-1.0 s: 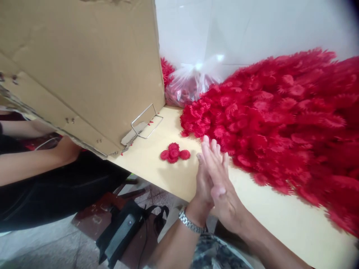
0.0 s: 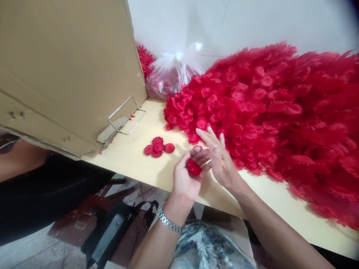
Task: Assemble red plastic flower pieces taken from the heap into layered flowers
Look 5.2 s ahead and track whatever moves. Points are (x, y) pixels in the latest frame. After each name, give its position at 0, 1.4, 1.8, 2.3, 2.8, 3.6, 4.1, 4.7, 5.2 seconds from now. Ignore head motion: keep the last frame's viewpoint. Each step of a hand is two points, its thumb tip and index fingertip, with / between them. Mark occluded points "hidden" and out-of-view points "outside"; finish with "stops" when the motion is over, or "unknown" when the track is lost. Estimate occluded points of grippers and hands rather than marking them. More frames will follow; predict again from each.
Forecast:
stack of red plastic flower pieces: (193, 167) (194, 175) (198, 185) (198, 180) (194, 182) (192, 182) (189, 179) (185, 177) (185, 149)
left hand: (189, 152)/(197, 149) (204, 174)/(201, 174) (202, 171)/(201, 184) (207, 176)/(204, 174) (199, 169)/(198, 180) (192, 168)/(196, 176) (197, 173)/(195, 180) (196, 172)/(196, 177) (195, 143)/(194, 149)
right hand: (212, 147)/(197, 132) (208, 171)/(205, 171) (204, 177)/(202, 172) (216, 146)/(213, 148) (199, 175)/(198, 173) (202, 160)/(208, 173) (199, 171)/(199, 176) (196, 177)/(205, 182) (211, 144)/(210, 141)

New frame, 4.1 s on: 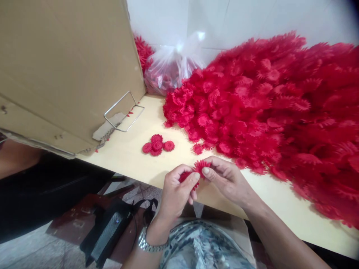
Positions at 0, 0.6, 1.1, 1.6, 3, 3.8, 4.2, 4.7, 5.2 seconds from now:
stack of red plastic flower pieces: (190, 179) (185, 176) (186, 147) (191, 165) (197, 178) (200, 186) (200, 181) (198, 180) (195, 179)
left hand: (199, 172)/(196, 179) (198, 171)/(198, 177) (196, 141)/(195, 147) (198, 160)/(196, 163) (202, 172)/(200, 177) (199, 171)/(201, 186) (209, 182)/(207, 186) (204, 180)/(203, 176) (197, 174)/(199, 171)
right hand: (201, 170)/(201, 175) (197, 176)/(207, 181) (214, 141)/(212, 139) (214, 161)/(205, 158) (216, 158)/(208, 151) (202, 171)/(204, 181) (206, 169)/(209, 178) (221, 150)/(217, 149) (207, 163)/(209, 170)

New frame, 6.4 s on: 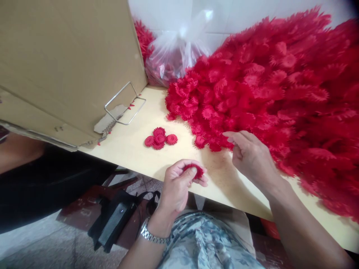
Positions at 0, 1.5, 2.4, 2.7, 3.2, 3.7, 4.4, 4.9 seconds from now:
stack of red plastic flower pieces: (194, 171) (199, 172) (199, 174) (199, 178) (195, 184) (199, 171) (204, 168) (198, 163)
left hand: (199, 167)/(201, 167) (204, 161)/(201, 171) (205, 170)/(205, 173) (203, 166)/(201, 179) (198, 164)/(197, 183) (203, 162)/(199, 174) (206, 160)/(205, 173) (202, 154)/(199, 163)
right hand: (239, 149)/(222, 135) (212, 161)/(206, 161) (228, 140)/(224, 134) (217, 155)/(211, 153) (221, 147)/(217, 151) (202, 172)/(201, 170) (228, 139)/(223, 150) (206, 157)/(202, 155)

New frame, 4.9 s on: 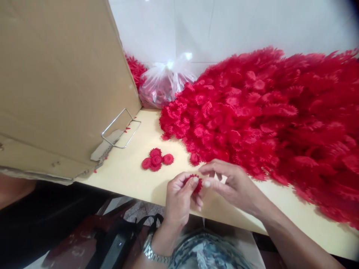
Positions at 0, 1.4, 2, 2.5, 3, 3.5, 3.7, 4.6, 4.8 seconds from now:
stack of red plastic flower pieces: (196, 185) (198, 186) (191, 185) (190, 185) (187, 188) (191, 200) (193, 190) (188, 199) (192, 190)
left hand: (199, 175)/(198, 184) (195, 179)/(199, 192) (188, 177)/(192, 185) (191, 178)/(197, 179) (193, 184)/(192, 181) (187, 181)/(192, 199) (200, 191)/(201, 194) (185, 180)/(191, 198) (194, 189)/(195, 198)
right hand: (203, 178)/(199, 176) (203, 176)/(201, 181) (223, 144)/(218, 141) (195, 191)/(193, 194) (200, 189)/(196, 192) (191, 194)/(192, 196) (199, 180)/(200, 188) (188, 193)/(190, 196) (199, 172)/(200, 181)

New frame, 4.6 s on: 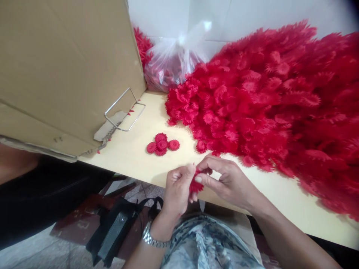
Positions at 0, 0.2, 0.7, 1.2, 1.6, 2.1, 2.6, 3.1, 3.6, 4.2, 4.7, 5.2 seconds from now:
stack of red plastic flower pieces: (196, 183) (200, 175) (194, 173) (195, 175) (196, 172) (202, 173) (201, 174) (197, 174) (183, 165) (190, 168) (189, 159) (198, 163)
left hand: (194, 165)/(197, 183) (203, 173)/(203, 183) (197, 167)/(195, 178) (198, 169)/(197, 182) (198, 171)/(193, 165) (194, 170)/(197, 168) (196, 170)/(197, 175) (191, 166)/(190, 174) (189, 163)/(184, 169) (187, 161)/(186, 166) (189, 158)/(188, 161) (196, 165)/(197, 163)
right hand: (196, 177)/(198, 181) (209, 157)/(209, 166) (221, 146)/(213, 139) (199, 177)/(201, 175) (195, 178)/(193, 169) (203, 168)/(206, 178) (200, 181)/(202, 181) (204, 174)/(207, 186) (227, 151)/(227, 161) (197, 167)/(196, 176) (235, 132)/(232, 120) (197, 165)/(196, 170)

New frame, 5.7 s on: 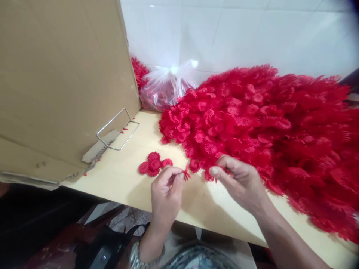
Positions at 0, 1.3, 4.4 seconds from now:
stack of red plastic flower pieces: (167, 163) (181, 189) hidden
left hand: (183, 173)/(186, 177) (163, 178)/(178, 167) (238, 187)/(248, 179)
right hand: (210, 168)/(218, 180) (186, 193)/(179, 185) unknown

